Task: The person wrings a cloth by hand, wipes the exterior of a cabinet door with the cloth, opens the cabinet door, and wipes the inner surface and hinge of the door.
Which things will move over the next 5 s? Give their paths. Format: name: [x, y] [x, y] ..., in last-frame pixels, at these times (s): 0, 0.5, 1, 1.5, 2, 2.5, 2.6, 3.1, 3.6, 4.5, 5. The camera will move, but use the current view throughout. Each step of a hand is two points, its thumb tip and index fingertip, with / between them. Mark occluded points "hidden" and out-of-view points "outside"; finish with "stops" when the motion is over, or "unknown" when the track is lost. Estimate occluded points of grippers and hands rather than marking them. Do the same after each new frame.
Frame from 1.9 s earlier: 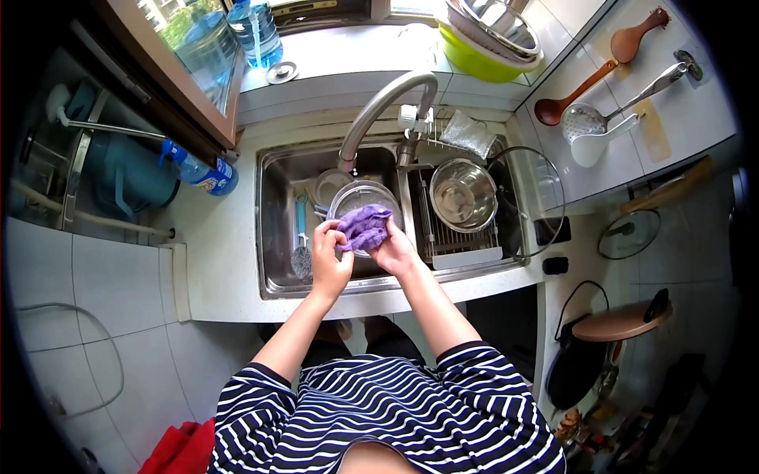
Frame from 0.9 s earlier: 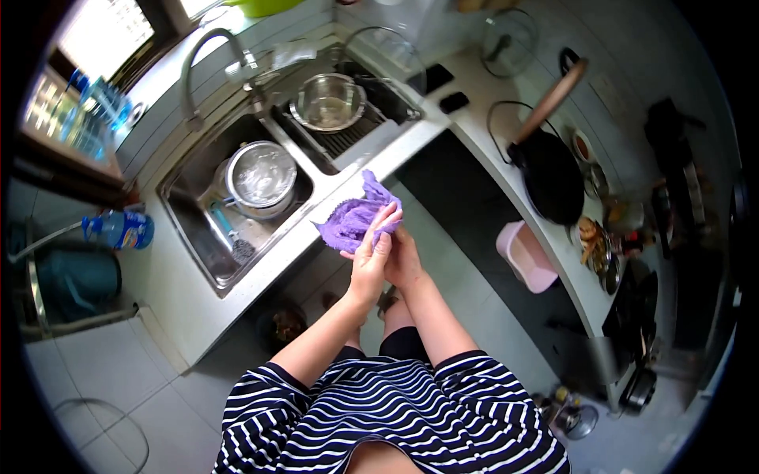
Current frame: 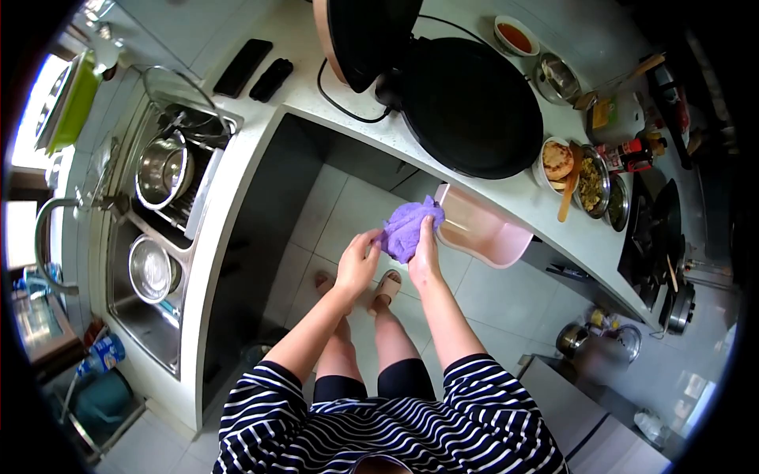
purple fluffy cloth: [409, 229] [382, 198] [376, 175] [381, 156] [360, 139] [327, 126] [331, 135] [357, 136] [402, 169] [403, 169] [420, 172]
left hand: [382, 245]/[381, 231] [346, 194]/[345, 191] [351, 174]/[347, 169] [375, 162]/[378, 148] [361, 142]/[349, 123] [329, 127]/[306, 112] [333, 136]/[316, 121] [353, 137]/[330, 118] [396, 177]/[399, 167] [388, 180]/[392, 164] [407, 182]/[410, 177]
right hand: [429, 216]/[414, 212] [394, 211]/[401, 202] [393, 189]/[397, 184] [379, 165]/[389, 154] [357, 143]/[364, 132] [323, 141]/[318, 126] [329, 151]/[324, 137] [354, 143]/[357, 129] [396, 177]/[398, 168] [398, 184]/[406, 172] [409, 180]/[418, 171]

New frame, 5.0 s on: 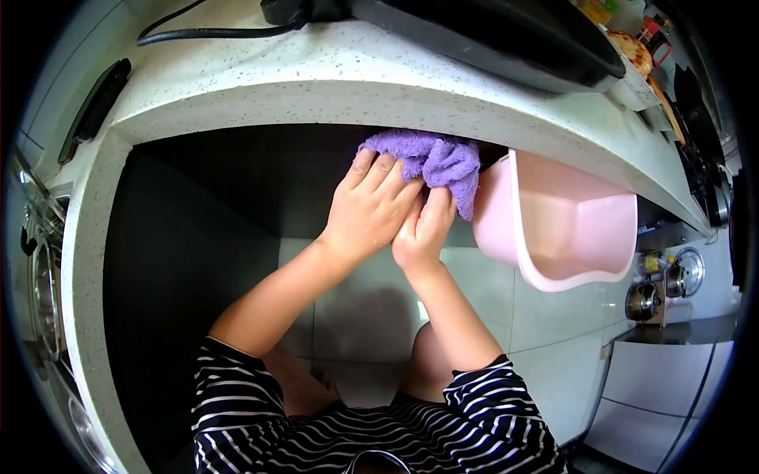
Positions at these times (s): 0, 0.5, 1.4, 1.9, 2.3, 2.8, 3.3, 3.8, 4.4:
purple fluffy cloth: [429, 162] [408, 183] [393, 169] [388, 177] [415, 164] [381, 228] [382, 209] [394, 186] [346, 175]
left hand: [410, 197]/[411, 182] [401, 219]/[405, 192] [387, 191]/[378, 157] [386, 198]/[379, 159] [395, 177]/[402, 162] [356, 238]/[358, 216] [364, 224]/[369, 193] [373, 206]/[379, 170] [329, 203]/[318, 174]
right hand: [413, 187]/[424, 159] [400, 216]/[401, 191] [388, 188]/[391, 170] [378, 222]/[391, 199] [386, 210]/[395, 192] [384, 237]/[394, 218] [375, 220]/[382, 207] [379, 195]/[382, 185] [335, 210]/[327, 179]

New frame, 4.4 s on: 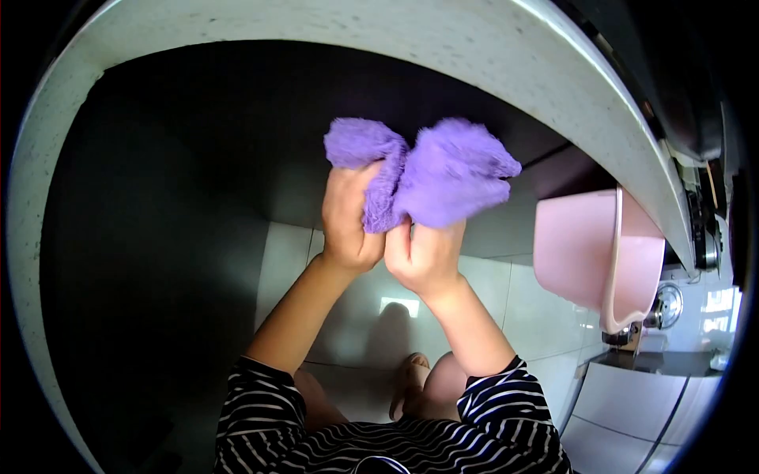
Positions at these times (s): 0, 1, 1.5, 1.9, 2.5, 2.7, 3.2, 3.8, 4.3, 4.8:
purple fluffy cloth: [423, 169] [256, 110] [250, 169] [254, 96] [345, 213] [332, 178] [286, 219] [272, 200] [287, 208] [353, 219]
left hand: [388, 203]/[382, 160] [282, 163]/[230, 135] [291, 185]/[273, 174] [301, 160]/[242, 123] [363, 227]/[347, 207] [350, 203]/[326, 174] [312, 208]/[299, 195] [296, 192]/[285, 180] [310, 200]/[300, 184] [360, 215]/[348, 196]
right hand: [397, 215]/[396, 171] [248, 156]/[234, 124] [240, 198]/[233, 178] [258, 141]/[255, 116] [348, 236]/[341, 220] [314, 205]/[307, 181] [290, 236]/[291, 227] [273, 222]/[268, 206] [291, 230]/[287, 215] [342, 237]/[344, 217]

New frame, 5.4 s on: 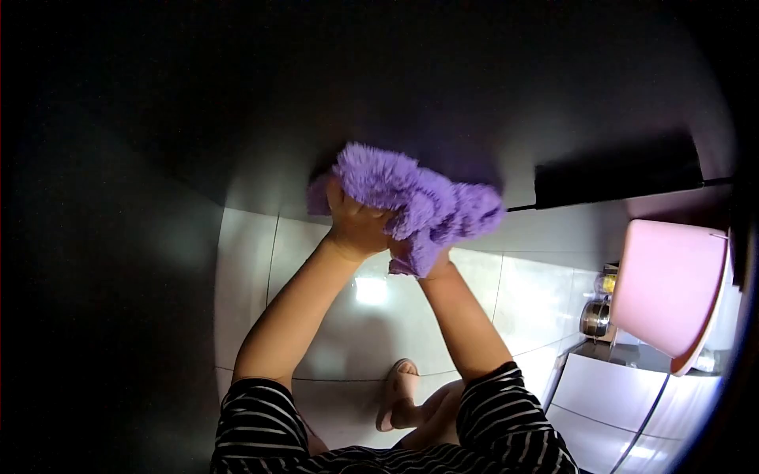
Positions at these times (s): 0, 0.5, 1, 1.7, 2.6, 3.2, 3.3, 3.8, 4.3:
purple fluffy cloth: [415, 204] [487, 220] [343, 231] [291, 210] [249, 208] [287, 227] [296, 229] [264, 215] [294, 227]
left hand: [410, 216]/[411, 183] [466, 234]/[475, 216] [338, 235]/[335, 213] [301, 197]/[295, 178] [263, 188]/[264, 177] [285, 207]/[293, 200] [297, 209]/[307, 200] [265, 199]/[273, 190] [296, 212]/[308, 208]
right hand: [379, 226]/[393, 193] [450, 229]/[469, 191] [351, 242]/[342, 227] [300, 230]/[292, 212] [270, 231]/[256, 217] [305, 249]/[294, 234] [311, 253]/[303, 234] [296, 238]/[288, 227] [314, 251]/[301, 229]

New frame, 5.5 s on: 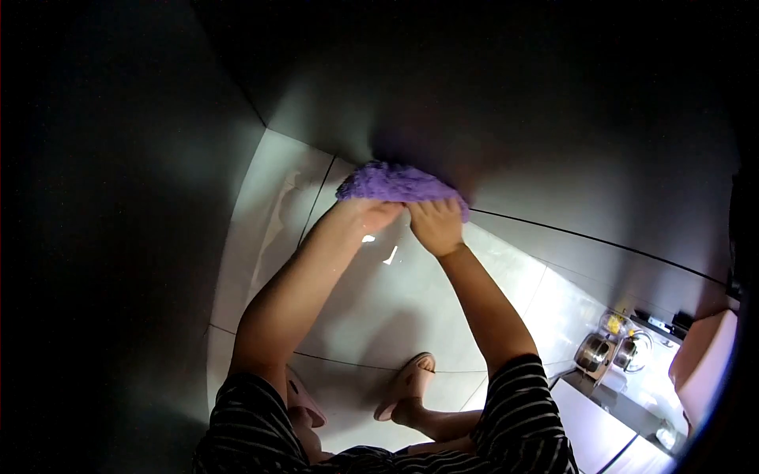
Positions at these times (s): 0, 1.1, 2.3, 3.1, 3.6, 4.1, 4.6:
purple fluffy cloth: [400, 186] [433, 206] [332, 140] [367, 165] [420, 171] [304, 152] [299, 139]
left hand: [391, 165]/[401, 163] [442, 196]/[458, 194] [352, 140]/[354, 127] [402, 176]/[402, 149] [444, 184]/[436, 141] [307, 151]/[308, 132] [339, 153]/[315, 121]
right hand: [412, 220]/[406, 201] [446, 226]/[439, 212] [356, 184]/[350, 163] [385, 197]/[382, 174] [388, 175]/[390, 136] [317, 175]/[297, 145] [307, 154]/[285, 119]

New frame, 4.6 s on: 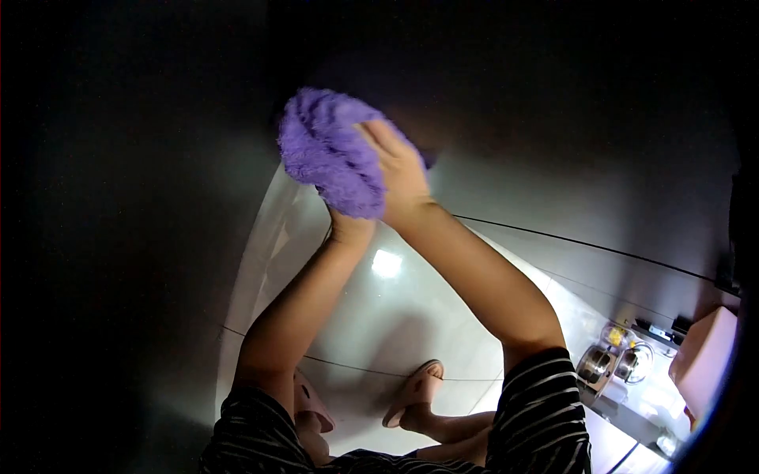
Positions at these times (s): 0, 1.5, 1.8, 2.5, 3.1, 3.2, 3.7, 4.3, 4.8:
purple fluffy cloth: [337, 148] [617, 286] [676, 358] hidden hidden hidden hidden hidden hidden
dark cabinet door: [498, 113] [498, 113] [498, 113] [449, 136] [313, 109] [311, 104] [371, 338] [302, 232] [426, 259]
left hand: [374, 163]/[352, 132] [557, 297]/[562, 285] unknown
right hand: [343, 162]/[326, 128] [602, 292]/[625, 276] [680, 356]/[692, 324] unknown

